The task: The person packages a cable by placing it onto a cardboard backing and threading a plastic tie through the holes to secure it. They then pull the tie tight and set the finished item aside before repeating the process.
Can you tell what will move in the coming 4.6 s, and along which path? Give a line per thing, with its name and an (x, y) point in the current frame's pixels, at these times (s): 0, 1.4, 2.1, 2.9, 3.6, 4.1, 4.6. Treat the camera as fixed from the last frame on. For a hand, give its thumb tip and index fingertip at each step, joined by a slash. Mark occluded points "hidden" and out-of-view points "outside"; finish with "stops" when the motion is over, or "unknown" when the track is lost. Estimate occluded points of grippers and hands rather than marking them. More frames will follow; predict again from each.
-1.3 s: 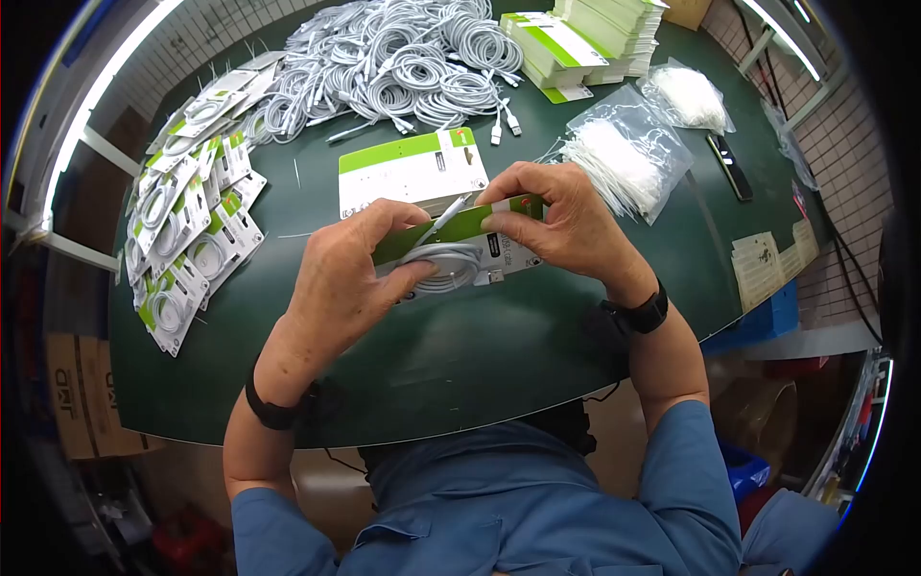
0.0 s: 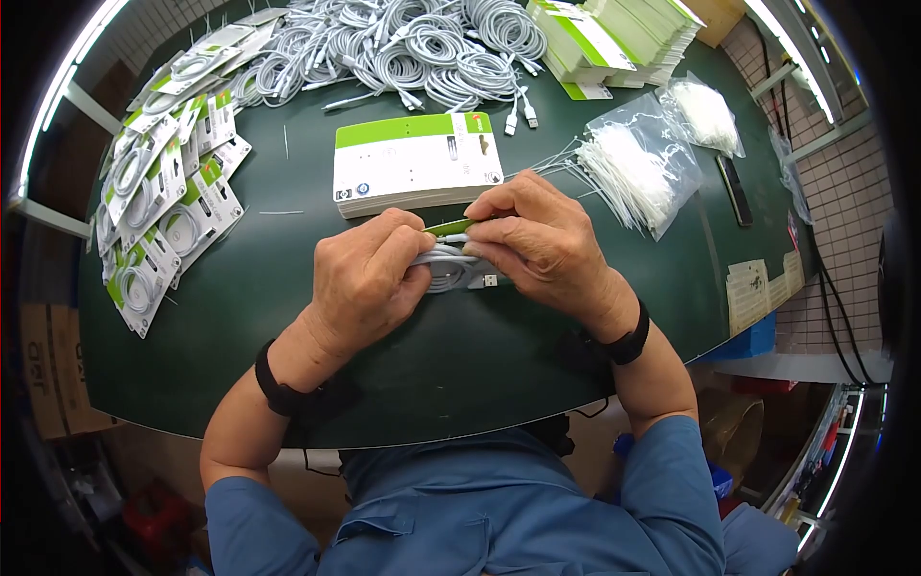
green and white backing card with coiled cable: (452, 256) (501, 290) (508, 293) (509, 292) (509, 298) stops
white plastic zip tie: hidden (530, 165) (546, 167) (500, 211) (492, 224) (483, 231) (482, 232)
left hand: (414, 255)/(419, 245) (446, 292)/(459, 285) (458, 295)/(473, 287) (455, 297)/(476, 283) (455, 302)/(473, 291) stops
right hand: (475, 245)/(477, 234) (543, 193)/(551, 183) (553, 170)/(556, 172) (490, 205)/(493, 213) (484, 218)/(488, 224) (477, 234)/(480, 237) (475, 238)/(481, 242)

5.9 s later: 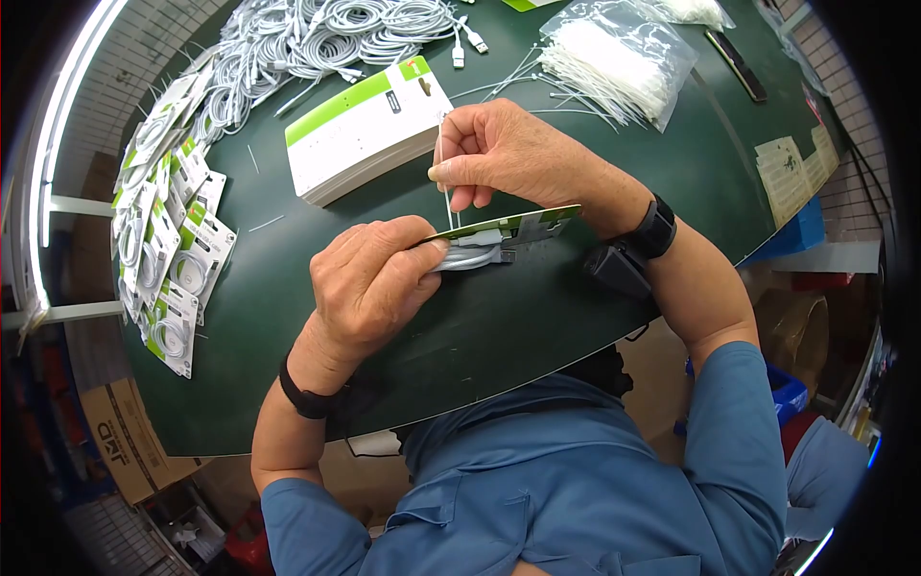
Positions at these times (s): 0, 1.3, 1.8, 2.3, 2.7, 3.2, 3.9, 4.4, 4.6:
green and white backing card with coiled cable: (482, 240) (480, 238) (476, 240) (441, 231) (421, 230) (419, 227) (440, 241) stops
white plastic zip tie: hidden (455, 233) (462, 246) (412, 186) (393, 184) (387, 177) (417, 193) (422, 193) (426, 188)
left hand: (433, 261)/(434, 245) (429, 259)/(432, 246) (424, 259)/(429, 250) (401, 237)/(400, 215) (385, 222)/(384, 198) (378, 216)/(382, 191) (403, 232)/(407, 207) (408, 234)/(409, 214) (410, 235)/(411, 215)

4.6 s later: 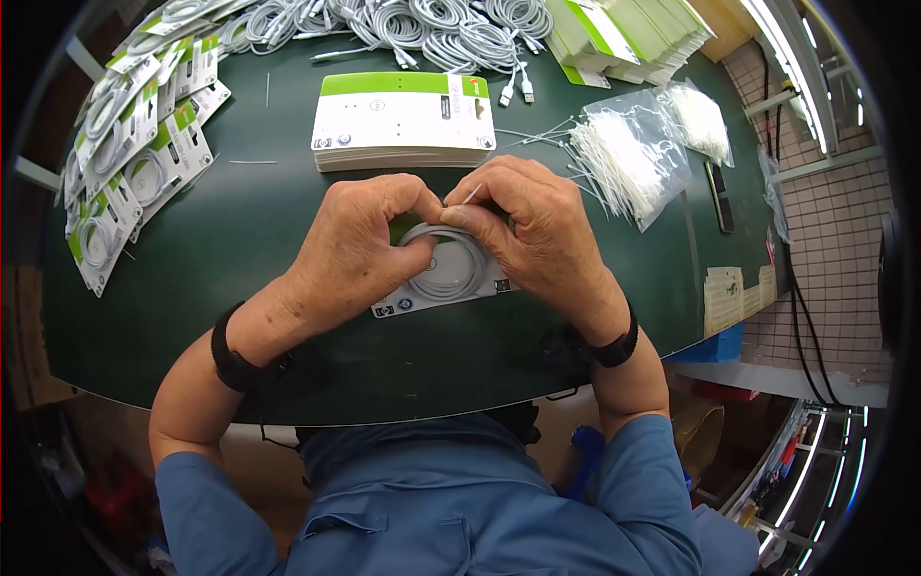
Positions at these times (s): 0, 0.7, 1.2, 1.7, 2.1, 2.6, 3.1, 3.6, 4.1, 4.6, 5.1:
white plastic zip tie: (462, 203) (457, 201) (457, 210) (457, 212) (456, 211) (441, 213) (451, 209) (446, 207) (451, 192) stops
left hand: (423, 240)/(434, 221) (423, 249)/(437, 233) (423, 254)/(440, 239) (419, 249)/(438, 234) (419, 247)/(428, 229) (413, 245)/(418, 226) (413, 240)/(420, 226) (421, 241)/(426, 230) (424, 246)/(429, 237) stops
right hand: (456, 212)/(464, 207) (450, 202)/(463, 200) (450, 214)/(466, 209) (453, 219)/(468, 213) (450, 216)/(460, 207) (438, 221)/(439, 209) (442, 221)/(450, 207) (447, 208)/(448, 198) (444, 196)/(446, 188) (447, 187)/(449, 182) (452, 183)/(451, 182)

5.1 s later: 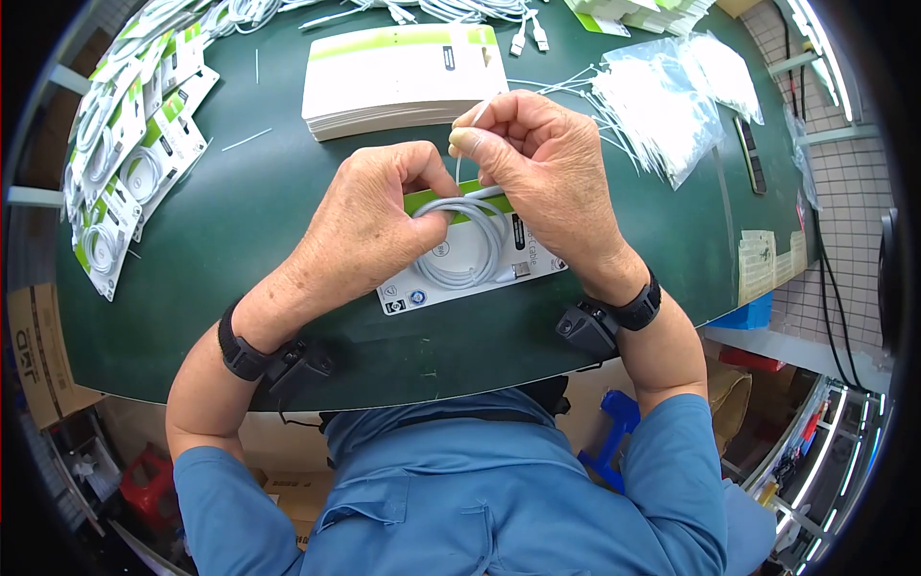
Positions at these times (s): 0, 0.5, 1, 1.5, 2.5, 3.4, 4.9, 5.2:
green and white backing card with coiled cable: (465, 242) (452, 234) (448, 231) (435, 215) (435, 213) (438, 228) (478, 253) (485, 250)
white plastic zip tie: (462, 141) (464, 159) (450, 180) (451, 172) (448, 178) (448, 186) (467, 205) (463, 193)
left hand: (435, 216)/(441, 206) (425, 198)/(436, 181) (416, 199)/(441, 182) (400, 187)/(433, 163) (390, 186)/(426, 160) (409, 195)/(440, 170) (425, 240)/(485, 202) (460, 261)/(492, 216)
right hand: (459, 139)/(458, 138) (465, 171)/(442, 153) (473, 210)/(439, 192) (473, 192)/(451, 180) (453, 211)/(469, 229) (461, 223)/(458, 225) (475, 185)/(484, 170) (482, 173)/(485, 169)

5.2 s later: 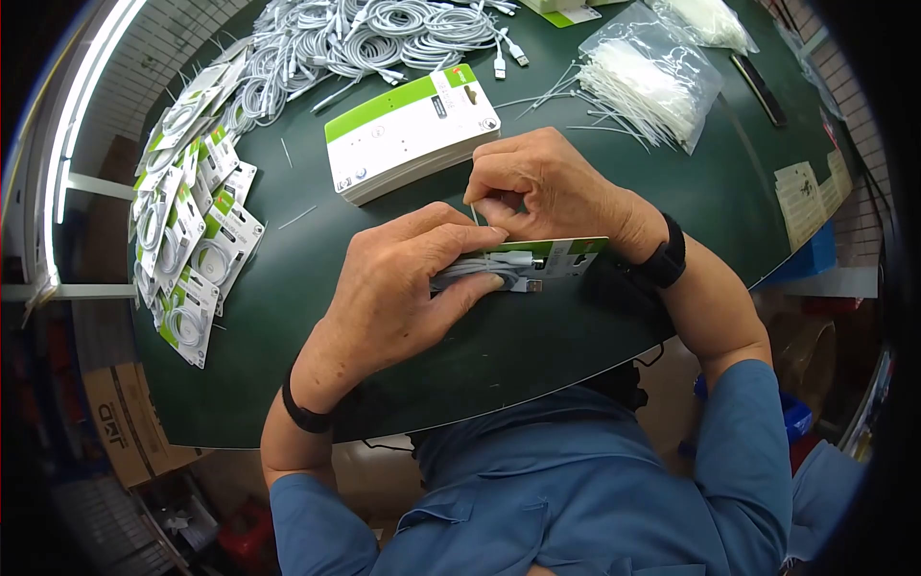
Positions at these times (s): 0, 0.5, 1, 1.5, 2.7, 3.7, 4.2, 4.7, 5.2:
green and white backing card with coiled cable: (501, 268) (504, 262) (497, 228) (443, 169) (429, 169) (428, 147) (443, 146) (453, 215) (451, 153)
white plastic zip tie: (478, 223) (481, 223) (478, 184) hidden hidden hidden hidden hidden hidden
left hand: (484, 281)/(497, 238) (483, 272)/(493, 240) (460, 244)/(471, 206) (411, 192)/(394, 140) (404, 191)/(397, 142) (408, 184)/(387, 137) (410, 177)/(383, 134) (449, 188)/(439, 138) (437, 148)/(372, 91)
right hand: (490, 201)/(489, 198) (496, 203)/(500, 200) (492, 190)/(494, 187) (486, 138)/(483, 102) (448, 170)/(412, 149) (455, 145)/(442, 126) (467, 152)/(461, 133) (458, 204)/(400, 121) (471, 157)/(464, 96)

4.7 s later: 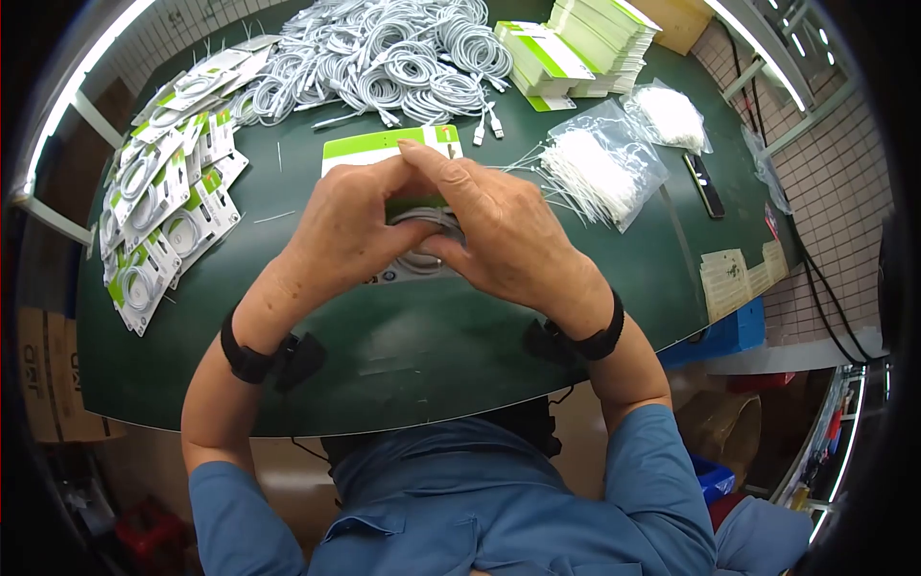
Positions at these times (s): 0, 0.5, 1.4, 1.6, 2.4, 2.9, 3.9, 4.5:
green and white backing card with coiled cable: (426, 238) (432, 192) (435, 213) (432, 207) (430, 188) (419, 186) (378, 143) (376, 134)
white plastic zip tie: hidden hidden hidden hidden hidden (495, 167) (510, 158) (526, 124)
left hand: (425, 217)/(429, 178) (424, 185)/(386, 127) (418, 203)/(418, 180) (423, 191)/(421, 172) (422, 184)/(417, 166) (400, 169)/(398, 149) (343, 158)/(361, 132) (386, 168)/(376, 127)
right hand: (430, 231)/(413, 156) (446, 199)/(453, 151) (453, 195)/(458, 190) (458, 184)/(472, 160) (484, 176)/(477, 158) (517, 172)/(515, 155) (528, 164)/(530, 162) (514, 146)/(518, 145)

